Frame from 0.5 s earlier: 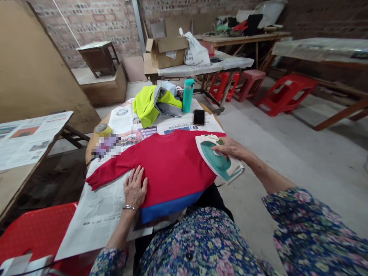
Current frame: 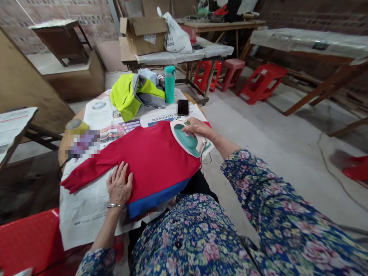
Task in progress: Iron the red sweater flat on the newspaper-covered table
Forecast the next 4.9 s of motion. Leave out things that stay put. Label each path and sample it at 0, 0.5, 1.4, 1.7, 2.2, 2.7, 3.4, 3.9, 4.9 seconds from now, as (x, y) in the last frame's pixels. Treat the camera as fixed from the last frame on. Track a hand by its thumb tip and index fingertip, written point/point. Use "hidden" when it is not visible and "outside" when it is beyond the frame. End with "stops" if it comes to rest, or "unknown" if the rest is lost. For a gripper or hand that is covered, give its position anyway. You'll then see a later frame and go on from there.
white and teal iron: (194, 142) (186, 136) (176, 171) (154, 181) (192, 171) (194, 136) (154, 136) (179, 134) (153, 150)
left hand: (128, 173)/(127, 164) (129, 173)/(128, 162) (129, 171)/(130, 162) (125, 172)/(126, 163) (131, 173)/(129, 165) (130, 176)/(129, 167) (134, 181)/(133, 171) (134, 178)/(133, 168) (127, 179)/(130, 167)

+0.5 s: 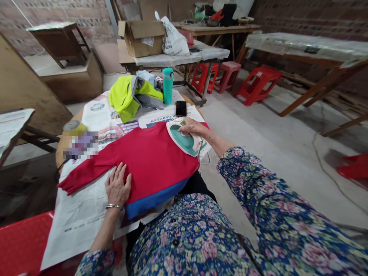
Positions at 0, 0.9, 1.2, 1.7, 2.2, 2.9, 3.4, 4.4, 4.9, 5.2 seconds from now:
white and teal iron: (185, 137) (175, 172) (154, 181) (191, 171) (192, 136) (153, 137) (178, 135) (152, 151) (159, 185) (179, 180)
left hand: (128, 174)/(127, 163) (128, 172)/(129, 163) (124, 173)/(125, 164) (130, 174)/(128, 166) (129, 177)/(127, 168) (133, 182)/(132, 172) (133, 179)/(132, 169) (126, 180)/(129, 168) (123, 176)/(126, 170) (121, 179)/(124, 173)
right hand: (178, 132)/(181, 131) (170, 173)/(170, 167) (142, 184)/(146, 176) (185, 169)/(187, 164) (184, 135)/(186, 131) (146, 137)/(151, 132) (168, 133)/(174, 128) (134, 146)/(145, 147) (150, 190)/(155, 181) (172, 180)/(175, 175)

